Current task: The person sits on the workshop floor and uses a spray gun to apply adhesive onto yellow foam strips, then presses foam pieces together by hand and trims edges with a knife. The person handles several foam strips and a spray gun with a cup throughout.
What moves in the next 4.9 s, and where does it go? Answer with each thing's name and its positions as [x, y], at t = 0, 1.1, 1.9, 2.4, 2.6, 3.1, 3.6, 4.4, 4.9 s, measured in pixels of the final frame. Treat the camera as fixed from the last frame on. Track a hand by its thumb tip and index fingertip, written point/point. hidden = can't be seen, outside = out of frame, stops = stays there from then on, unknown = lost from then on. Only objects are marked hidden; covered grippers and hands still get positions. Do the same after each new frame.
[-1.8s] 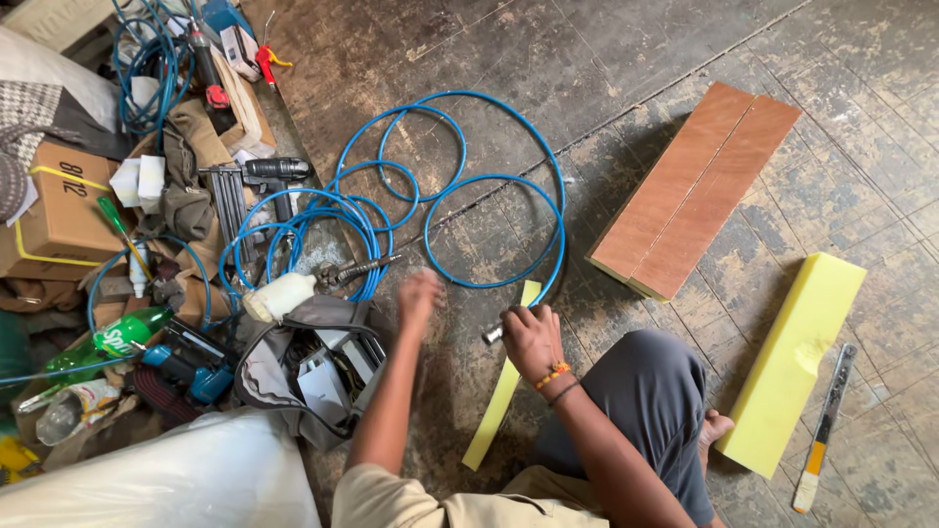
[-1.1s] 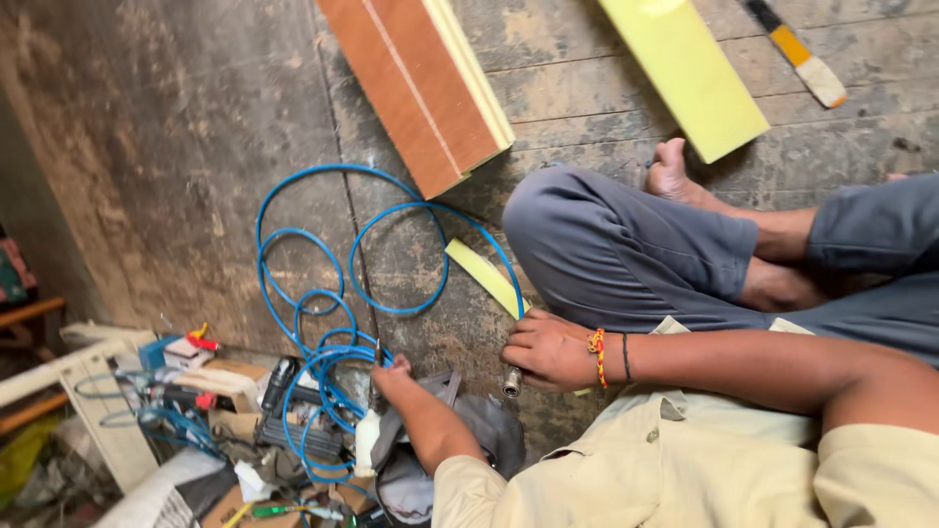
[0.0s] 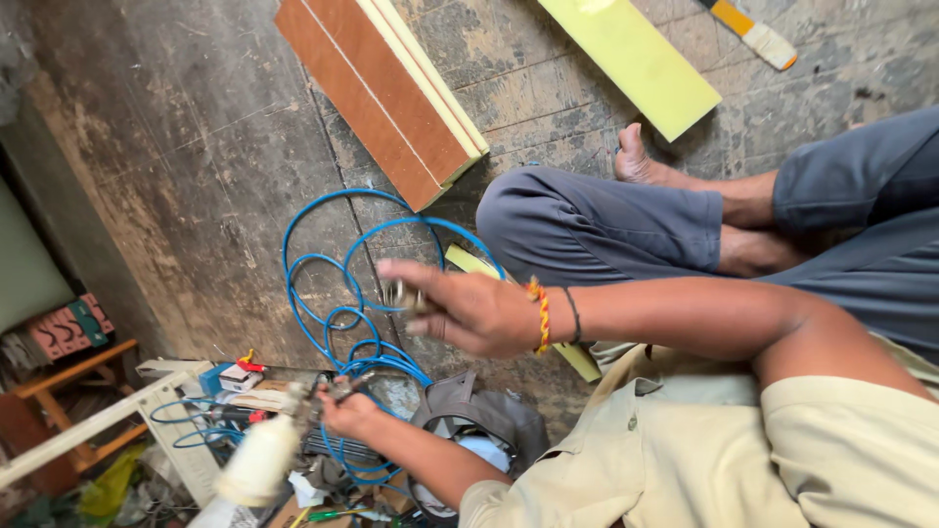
spray gun with white cup: [286, 425] [381, 90] outside outside outside outside outside outside outside
blue air hose: [349, 286] [353, 364] [360, 365] [457, 380] [464, 362] [455, 343] stops
left hand: [312, 392]/[310, 388] [526, 71]/[453, 70] [654, 11]/[611, 24] outside outside [661, 52]/[604, 5] [674, 57]/[603, 20] stops
right hand: [425, 329]/[395, 267] [649, 189]/[609, 196] [711, 137]/[664, 164] outside outside outside outside outside outside

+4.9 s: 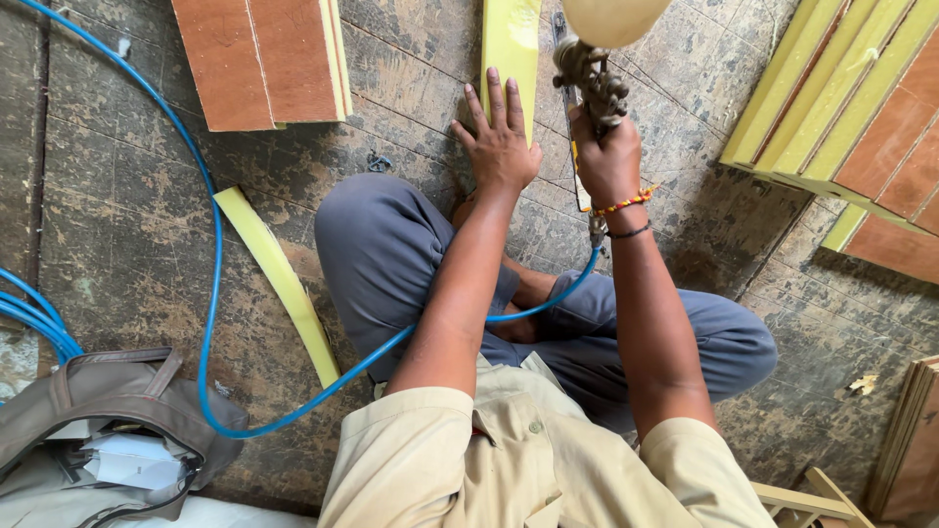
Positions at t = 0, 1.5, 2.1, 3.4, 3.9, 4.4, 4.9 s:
spray gun with white cup: [596, 73] [604, 75] [611, 79] [734, 238] [879, 251] [869, 240] [857, 227]
blue air hose: [210, 323] [214, 325] [215, 331] [40, 399] [340, 294] [375, 263] [358, 269]
thin yellow foam strip: [283, 282] [283, 282] [283, 282] [284, 195] [595, 97] [595, 40] [582, 93]
left hand: [531, 145]/[507, 77] [535, 146]/[507, 76] [551, 141]/[508, 70] [313, 230]/[249, 187] [660, 16]/[647, 57] [589, 16]/[597, 10] [605, 55]/outside
right hand: [573, 111]/[577, 110] [583, 119]/[589, 116] [589, 128]/[592, 131] [732, 245]/[726, 221] [814, 275]/[808, 252] [812, 263]/[808, 238] [800, 250]/[791, 229]

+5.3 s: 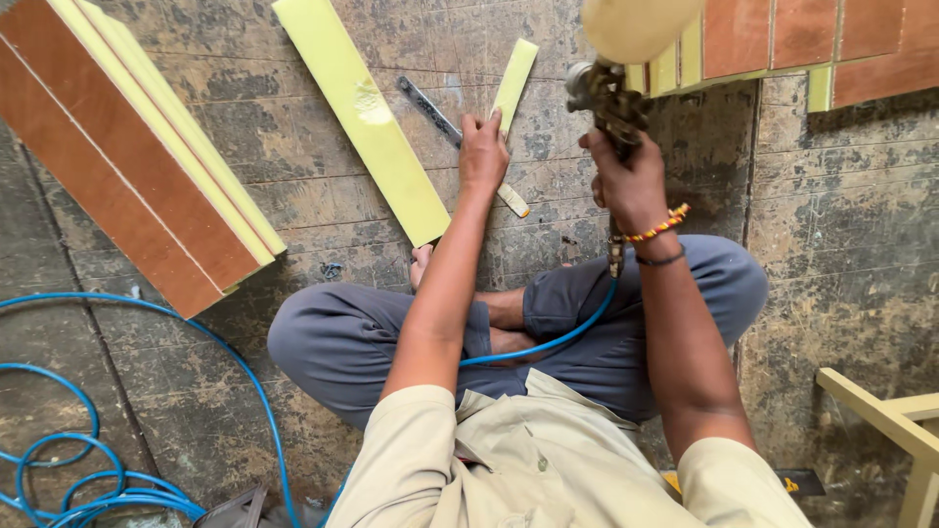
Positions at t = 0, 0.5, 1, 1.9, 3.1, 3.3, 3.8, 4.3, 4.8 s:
spray gun with white cup: [616, 88] [580, 87] [579, 84] [581, 76] [559, 63] [558, 62] [550, 86] [566, 80] [229, 215]
blue air hose: [261, 393] [240, 397] [239, 397] [235, 392] [238, 401] [238, 402] [231, 403] [217, 438] [207, 498]
thin yellow foam strip: [502, 114] [507, 113] [508, 113] [509, 112] [509, 108] [509, 110] [510, 109] [490, 163] [494, 158]
left hand: [503, 127]/[501, 101] [506, 129]/[502, 109] [506, 131]/[501, 109] [507, 131]/[502, 109] [509, 133]/[503, 110] [510, 133]/[504, 111] [509, 130]/[502, 106] [487, 95]/[456, 69] [253, 202]/[89, 175]
right hand: [594, 132]/[591, 139] [561, 124]/[574, 136] [563, 119]/[576, 125] [563, 110]/[575, 118] [545, 95]/[557, 103] [543, 92]/[555, 103] [535, 125]/[548, 134] [545, 139]/[554, 136] [451, 297]/[453, 266]

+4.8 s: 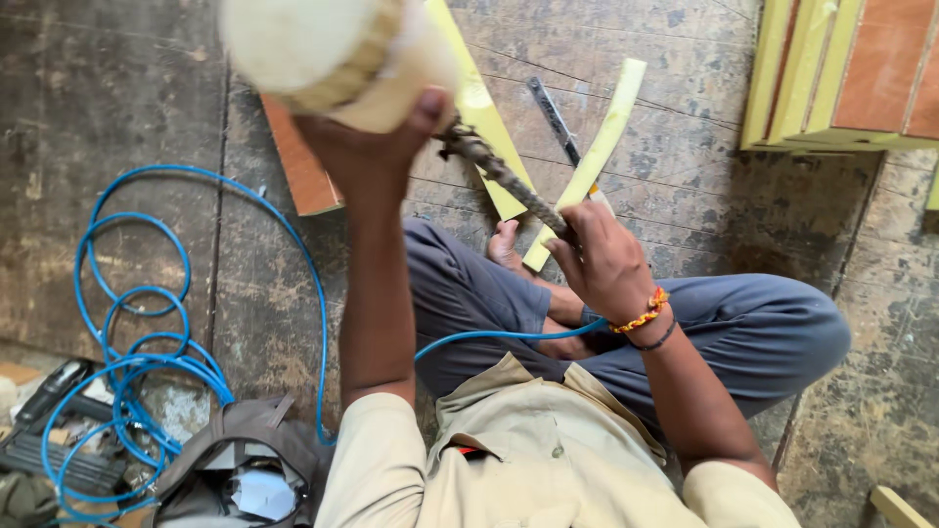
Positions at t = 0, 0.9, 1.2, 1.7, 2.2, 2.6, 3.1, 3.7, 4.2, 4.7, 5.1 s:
spray gun with white cup: [411, 103] [310, 172] [317, 172] [294, 290] [280, 365] [272, 407] [288, 389] [316, 387] [325, 398] [319, 422] [304, 417]
blue air hose: [321, 308] [174, 376] [177, 386] [156, 406] [244, 308] [190, 317] stops
left hand: [439, 91]/[333, 40] [279, 145]/[168, 119] [284, 144]/[181, 120] unknown
right hand: [545, 243]/[559, 212] [528, 262]/[520, 249] [532, 258]/[522, 243] [610, 144]/[594, 141] [323, 204]/[314, 182] [336, 310]/[330, 306] [381, 395]/[373, 380] [400, 374]/[388, 368] [402, 372]/[390, 366] [459, 352]/[449, 344] [621, 136]/[631, 140]

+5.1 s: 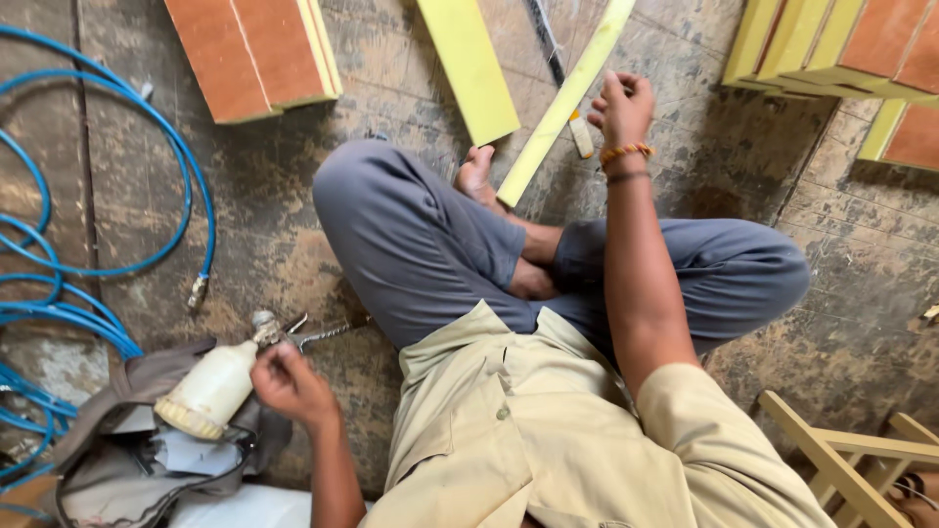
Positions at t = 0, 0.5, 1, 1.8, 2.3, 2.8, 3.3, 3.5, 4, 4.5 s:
thin yellow foam strip: [569, 95] [611, 90] [559, 88] [498, 87] [494, 82] [494, 84] [494, 81] [494, 79] [505, 117] [494, 126]
wide yellow foam block: [469, 62] outside [463, 21] [466, 28] [466, 28] [466, 28] [466, 28] [466, 28] [463, 17] [457, 6]
left hand: [287, 344]/[284, 346] [492, 43]/outside [504, 93]/[471, 42] outside outside [464, 0]/outside [466, 0]/outside [466, 3]/outside [478, 6]/outside [478, 2]/outside
right hand: [606, 57]/[613, 63] [619, 10]/[641, 1] [555, 45]/[571, 0] [491, 66]/[495, 19] [487, 67]/[490, 22] [485, 67]/[489, 23] [485, 68]/[489, 25] [485, 71]/[490, 27] [468, 71]/[481, 7] [451, 63]/[477, 5]

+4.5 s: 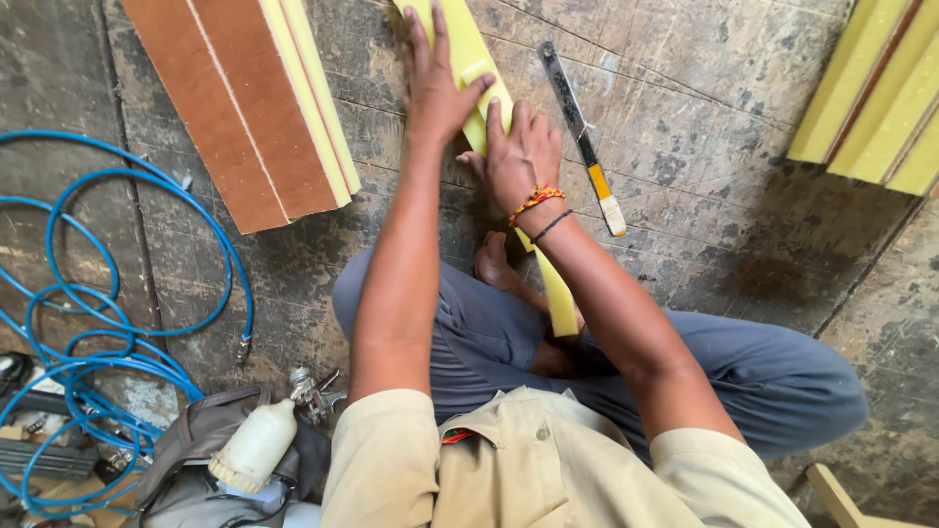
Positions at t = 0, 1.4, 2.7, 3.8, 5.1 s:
thin yellow foam strip: [516, 205] [515, 208] outside outside [545, 15]
wide yellow foam block: [472, 100] [484, 123] [554, 76] [591, 83] [591, 83]
long knife with yellow taped handle: [581, 139] [585, 150] [675, 166] [592, 90] [571, 79]
left hand: [500, 78]/outside [492, 95]/outside [532, 66]/outside outside outside
right hand: [468, 153]/[495, 95] [593, 199]/[620, 192] [625, 220]/[620, 211] [534, 158]/[556, 120] [517, 146]/[538, 108]

